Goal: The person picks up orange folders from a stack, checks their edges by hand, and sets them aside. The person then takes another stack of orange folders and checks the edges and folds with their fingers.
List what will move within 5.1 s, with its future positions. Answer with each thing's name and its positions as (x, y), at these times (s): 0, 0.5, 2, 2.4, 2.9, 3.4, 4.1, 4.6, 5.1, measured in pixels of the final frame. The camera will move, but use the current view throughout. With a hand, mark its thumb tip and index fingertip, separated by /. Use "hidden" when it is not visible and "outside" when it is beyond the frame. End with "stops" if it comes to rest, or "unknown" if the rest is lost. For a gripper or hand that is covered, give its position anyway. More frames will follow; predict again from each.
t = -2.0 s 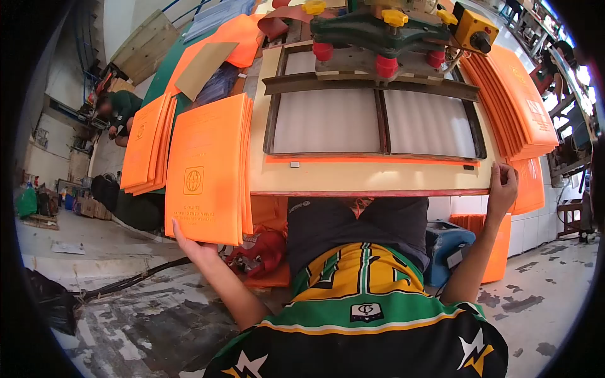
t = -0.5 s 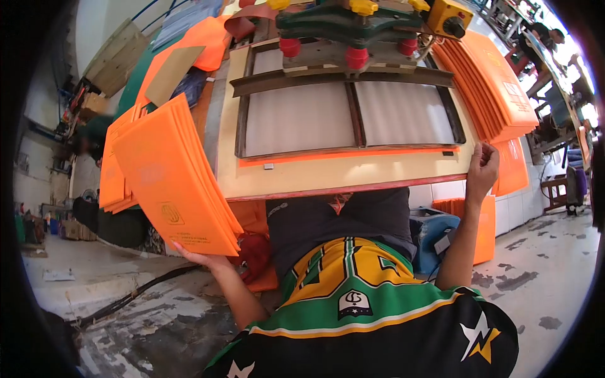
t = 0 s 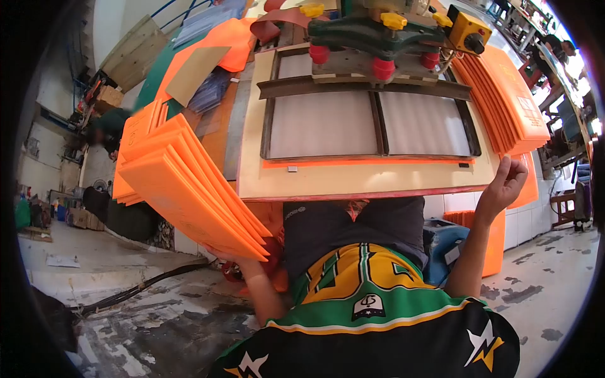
stack of orange folders: (189, 189) (200, 221) (400, 138) (392, 143) (394, 137) (393, 145) (409, 148) (433, 150) (426, 149)
left hand: (205, 246)/(208, 224) (208, 248)/(216, 216) (253, 186)/(232, 141) (246, 191)/(220, 138) (292, 193)/(270, 132) (303, 188)/(268, 142) (276, 188)/(258, 157) (276, 190)/(264, 157) (268, 188)/(258, 160)
right hand: (505, 157)/(504, 162) (359, 244)/(355, 188) (471, 180)/(481, 142) (469, 184)/(478, 146) (474, 181)/(479, 144) (476, 180)/(467, 152) (492, 189)/(477, 151) (528, 198)/(538, 121) (511, 190)/(529, 123)

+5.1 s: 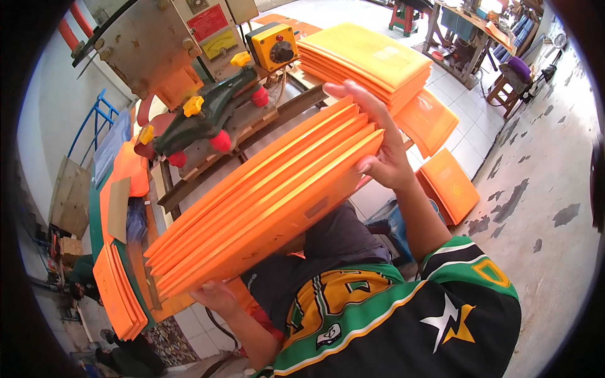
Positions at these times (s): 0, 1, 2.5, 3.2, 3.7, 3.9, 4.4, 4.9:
left hand: (194, 285)/(183, 266) (197, 282)/(182, 254) (208, 283)/(193, 253) (213, 274)/(190, 252) (215, 275)/(194, 254) (222, 276)/(190, 255) (217, 271)/(190, 257) (216, 272)/(181, 257)
right hand: (356, 178)/(346, 91) (351, 177)/(336, 128) (357, 172)/(340, 133) (358, 177)/(336, 125) stops

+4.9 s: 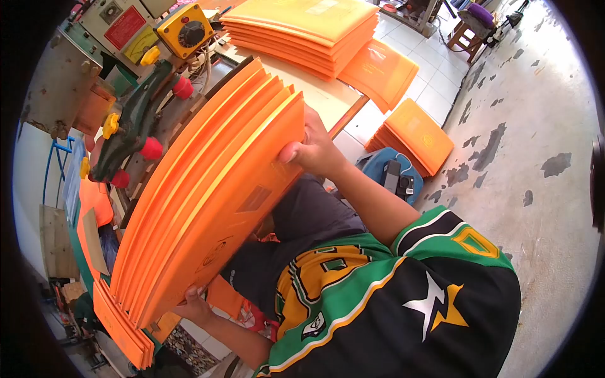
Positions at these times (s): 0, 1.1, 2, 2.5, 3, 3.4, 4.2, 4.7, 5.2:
stack of orange folders: (208, 189) (209, 184) (205, 195) (179, 216) (178, 159) (222, 115) (476, 74) (446, 100) (434, 121)
left hand: (187, 286)/(154, 277) (183, 286)/(158, 269) (169, 314)/(153, 277) (172, 318)/(171, 282) (153, 315)/(148, 271) (178, 323)/(154, 258) (206, 272)/(192, 248) (209, 248)/(198, 230) (225, 234)/(214, 217)
right hand: (284, 159)/(259, 101) (281, 170)/(262, 102) (261, 195)/(251, 145) (370, 113)/(248, 137) (247, 277)/(219, 209) (351, 128)/(308, 117) (481, 91)/(485, 89) (444, 109)/(452, 109) (431, 122)/(435, 126)

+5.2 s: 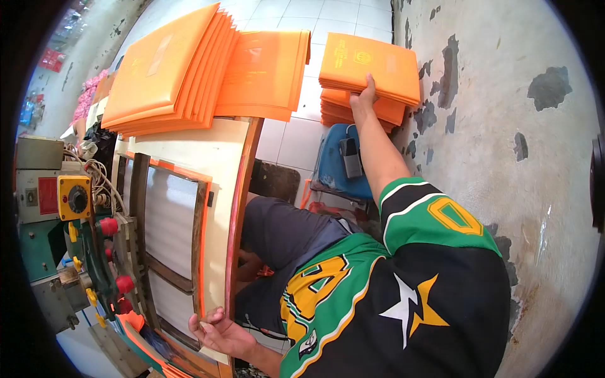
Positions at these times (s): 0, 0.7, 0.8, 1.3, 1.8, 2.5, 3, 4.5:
stack of orange folders: (371, 70) (369, 79) (370, 79) (369, 83) (369, 83) (370, 81) (360, 83) (360, 83)
left hand: (203, 325)/(191, 314) (204, 322)/(195, 311) (204, 321)/(196, 309) (203, 324)/(196, 312) (202, 328)/(195, 316) (202, 329)/(195, 319) (202, 329)/(195, 320) (219, 360)/(215, 357)
right hand: (367, 74)/(376, 74) (367, 79)/(371, 82) (368, 81)/(372, 86) (371, 85)/(366, 88) (359, 114)/(358, 104) (351, 103)/(356, 101) (369, 90)/(369, 97) (184, 83)/(184, 64)

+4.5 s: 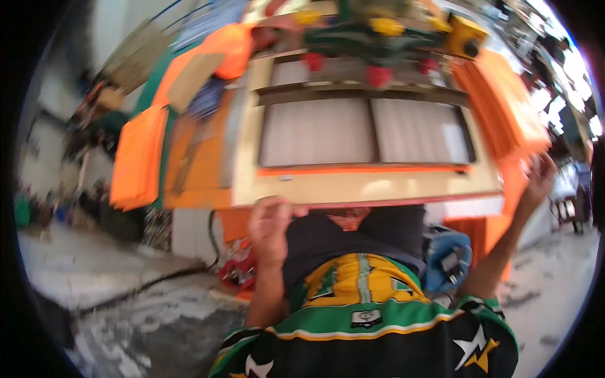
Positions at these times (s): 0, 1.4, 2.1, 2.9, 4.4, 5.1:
left hand: (284, 207)/(285, 200) (306, 208)/(305, 205) stops
right hand: (535, 159)/(539, 154) (510, 149)/(526, 136) (508, 156)/(527, 137) (506, 161)/(527, 136) (512, 163)/(525, 150) (536, 152)/(527, 158)

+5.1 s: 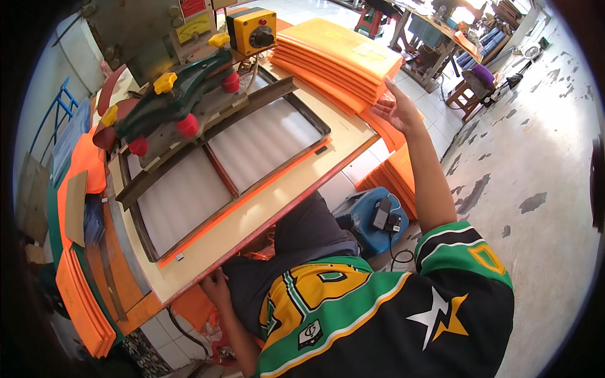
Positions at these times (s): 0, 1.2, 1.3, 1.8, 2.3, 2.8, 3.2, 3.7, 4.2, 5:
stack of orange folders: (340, 57) (356, 74) (357, 74) (357, 76) (379, 77) (404, 61) (235, 113) (176, 245) (215, 245) (246, 277)
left hand: (217, 266)/(217, 266) (217, 268)/(217, 266) (217, 267)/(217, 265) (217, 268)/(217, 266) (221, 267)/(220, 267) (289, 252)/(281, 222) (248, 299)/(227, 198) (165, 323)/(153, 288) (218, 304)/(176, 280) (185, 324)/(152, 282)
right hand: (389, 78)/(387, 88) (410, 96)/(398, 105) (412, 98)/(398, 106) (411, 89)/(395, 90) (420, 108)/(410, 100) (462, 129)/(444, 111) (395, 162)/(362, 135) (363, 210)/(285, 161) (292, 262)/(269, 199) (332, 254)/(283, 208)

